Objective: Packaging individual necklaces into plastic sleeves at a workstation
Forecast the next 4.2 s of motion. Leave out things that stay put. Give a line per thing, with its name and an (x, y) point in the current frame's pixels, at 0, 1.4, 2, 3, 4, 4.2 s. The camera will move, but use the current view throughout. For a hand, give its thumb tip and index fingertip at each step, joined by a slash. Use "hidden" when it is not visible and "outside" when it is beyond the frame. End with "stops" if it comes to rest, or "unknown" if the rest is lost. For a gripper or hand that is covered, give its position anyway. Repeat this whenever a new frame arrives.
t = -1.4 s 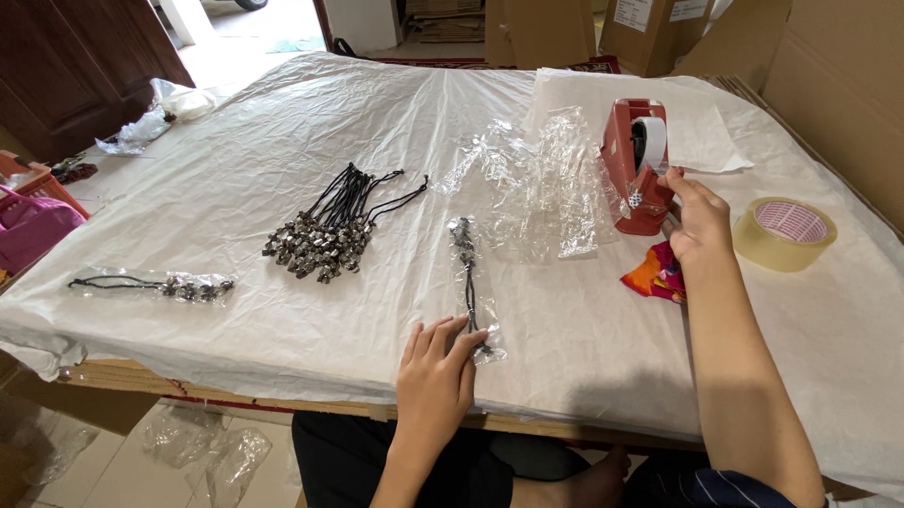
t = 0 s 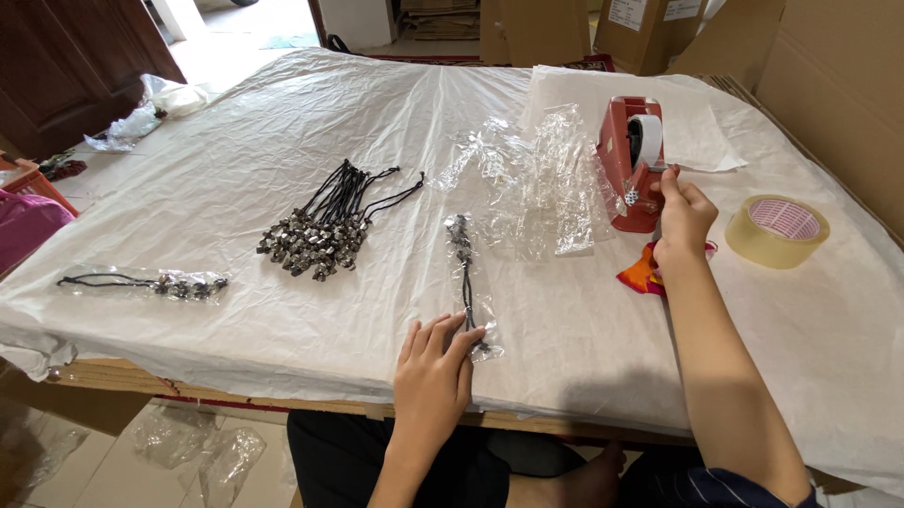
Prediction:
piece of clear tape: hidden hidden (664, 174) (658, 179) (642, 177) (605, 171)
right hand: (667, 166)/(656, 186) (668, 172)/(652, 188) (662, 174)/(652, 191) (659, 174)/(652, 192) (648, 179)/(643, 181) (626, 168)/(609, 178)

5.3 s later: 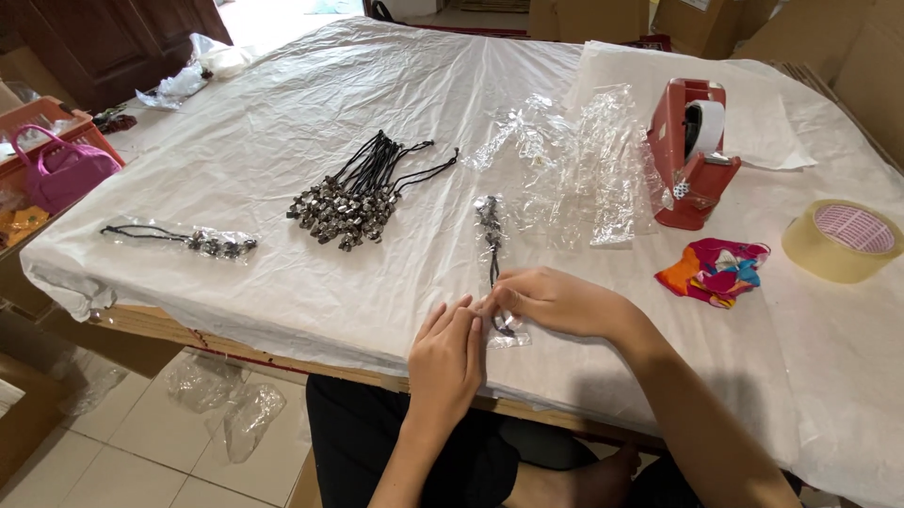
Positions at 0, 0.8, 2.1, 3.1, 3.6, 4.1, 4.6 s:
left hand: (475, 320)/(483, 323) (490, 326)/(474, 303) (519, 354)/(513, 324) stops
right hand: (493, 292)/(491, 324) (494, 282)/(490, 282) (506, 265)/(505, 272) (501, 285)/(507, 293) (501, 280)/(504, 294) (520, 275)/(494, 269) (533, 298)/(490, 292)

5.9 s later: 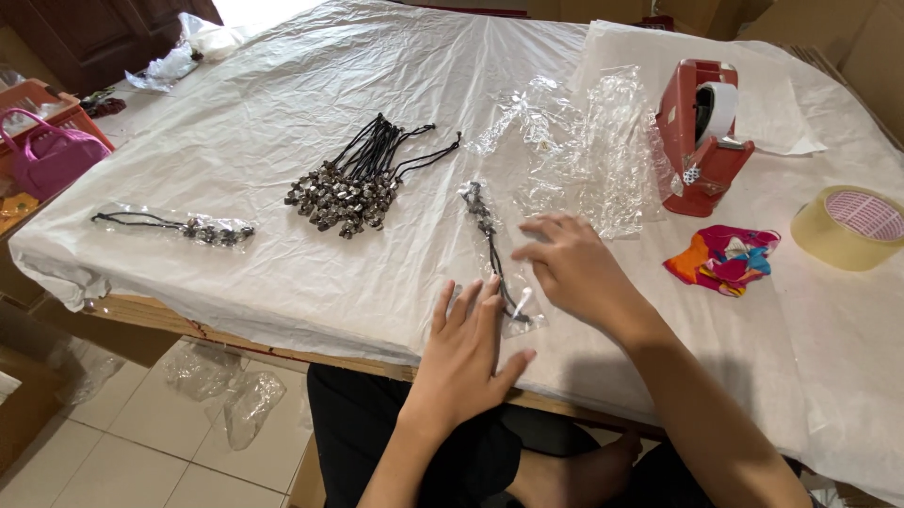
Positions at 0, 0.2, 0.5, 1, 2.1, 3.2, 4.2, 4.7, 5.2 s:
beaded cord necklace in clear sleeve: (494, 255) (504, 278) (520, 353) (432, 350) (507, 349) (182, 246) (239, 386) (243, 455) (271, 441)
left hand: (534, 353)/(505, 302) (541, 412)/(511, 328) (499, 424)/(517, 398) (376, 335)/(377, 330) (496, 365)/(477, 312) (160, 234)/(108, 242) (196, 382)/(160, 387) (192, 467)/(161, 472) (221, 445)/(187, 449)
right hand: (531, 259)/(512, 257) (547, 240)/(527, 235) (541, 242)/(520, 236) (506, 341)/(485, 328) (509, 288)/(504, 264) (506, 281)/(492, 279) (340, 294)/(337, 281) (238, 247)/(244, 233) (263, 218)/(269, 191)

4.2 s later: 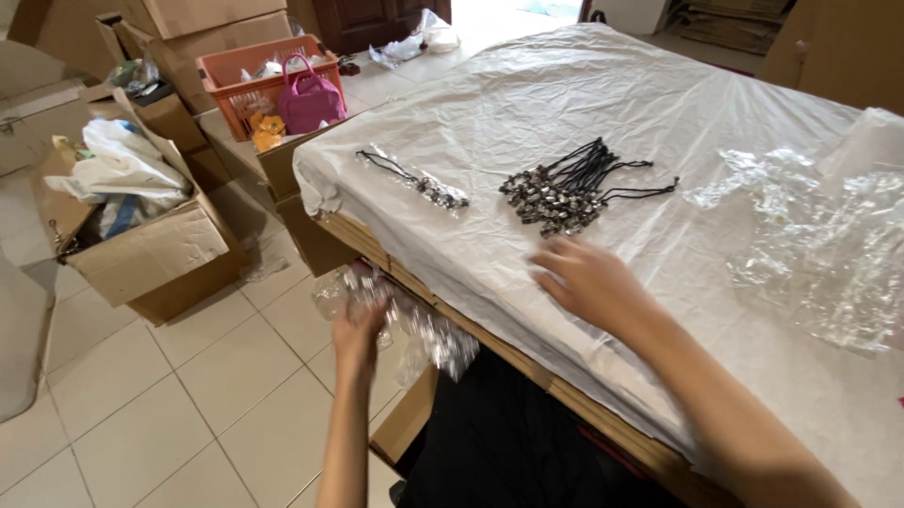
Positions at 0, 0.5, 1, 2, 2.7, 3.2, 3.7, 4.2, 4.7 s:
beaded cord necklace in clear sleeve: (410, 319) (385, 376) (410, 377) (423, 379) (422, 231) (428, 202) (432, 207) (427, 204) (402, 189)
beaded cord necklace in clear sleeve: (412, 178) (424, 183) (441, 166) (430, 208) (440, 185) (436, 171) stops
left hand: (388, 300)/(354, 293) (353, 365)/(324, 358) (380, 359)/(348, 350) (394, 361)/(361, 352) (411, 200)/(365, 184) (408, 180)/(363, 168) (428, 188)/(402, 167) (438, 197)/(425, 179) (446, 187)/(435, 173)
right hand: (536, 277)/(535, 265) (457, 207)/(465, 196) (491, 190)/(502, 169) (423, 203)/(439, 190) (485, 223)/(464, 213) (474, 234)/(470, 206) (478, 220)/(474, 214) (479, 224)/(465, 199) (468, 208)/(455, 194)

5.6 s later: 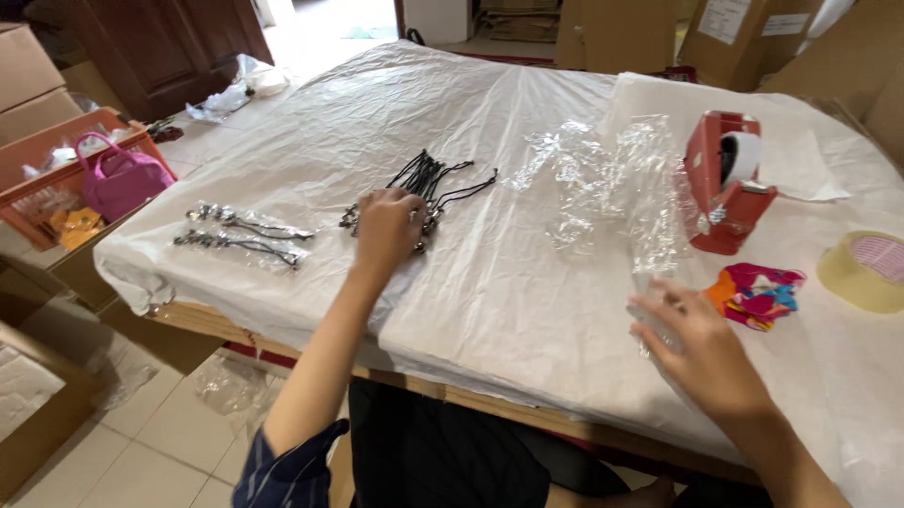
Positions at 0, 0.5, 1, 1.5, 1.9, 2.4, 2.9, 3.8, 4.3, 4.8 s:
empty clear plastic sleeve: hidden hidden hidden hidden (631, 217) (611, 219) (624, 224) (610, 235) (616, 253) (589, 233)
left hand: (418, 214)/(421, 208) (445, 205)/(450, 190) (452, 201)/(449, 188) (480, 200)/(481, 193) (603, 200)/(586, 179) (589, 205)/(588, 202) (607, 224)/(604, 225) (606, 221)/(598, 219) (603, 215)/(604, 216) (572, 201)/(577, 204)
right hand: (637, 330)/(631, 299) (640, 228)/(637, 208) (641, 224)/(644, 206) (647, 230)/(676, 192) (613, 239)/(635, 192) (609, 226)/(613, 220) (637, 211)/(638, 211) (627, 218)/(629, 213) (633, 214)/(634, 213) (598, 233)/(602, 234)

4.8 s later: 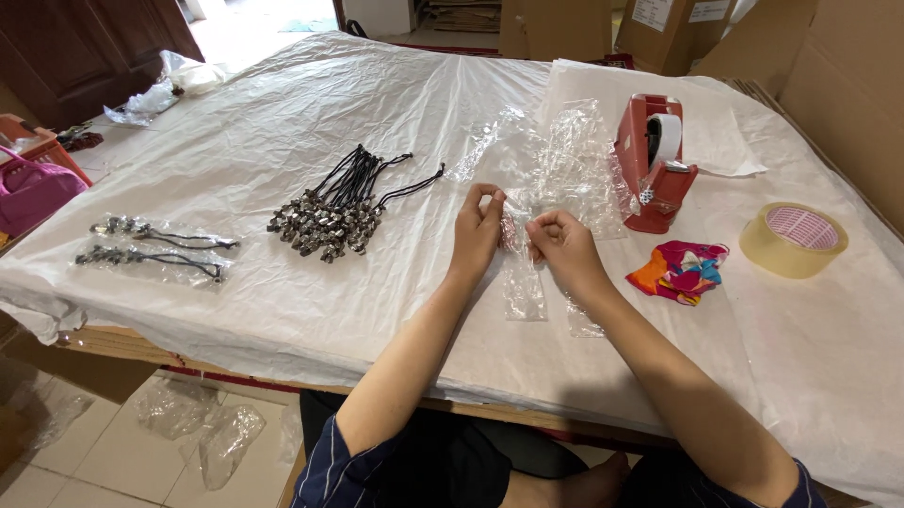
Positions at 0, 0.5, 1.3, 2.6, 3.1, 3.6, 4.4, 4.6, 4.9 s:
empty clear plastic sleeve: (520, 226) (511, 225) (499, 218) (481, 211) (492, 212) (500, 218) (510, 224) (550, 209) (576, 186)
empty clear plastic sleeve: (581, 303) (581, 303) (581, 303) (600, 216) (587, 154) hidden hidden hidden hidden
left hand: (500, 194)/(506, 196) (499, 196)/(502, 200) (482, 192)/(485, 191) (451, 182)/(457, 186) (460, 181)/(465, 184) (474, 177)/(485, 185) (511, 189)/(514, 194) (540, 208)/(535, 215) (532, 205)/(531, 209)
right hand: (528, 225)/(533, 226) (519, 237)/(525, 233) (508, 244)/(508, 243) (599, 189)/(603, 165) (562, 169)/(585, 167) (538, 191)/(539, 180) (520, 200)/(519, 209) (560, 180)/(555, 184) (585, 167)/(584, 168)

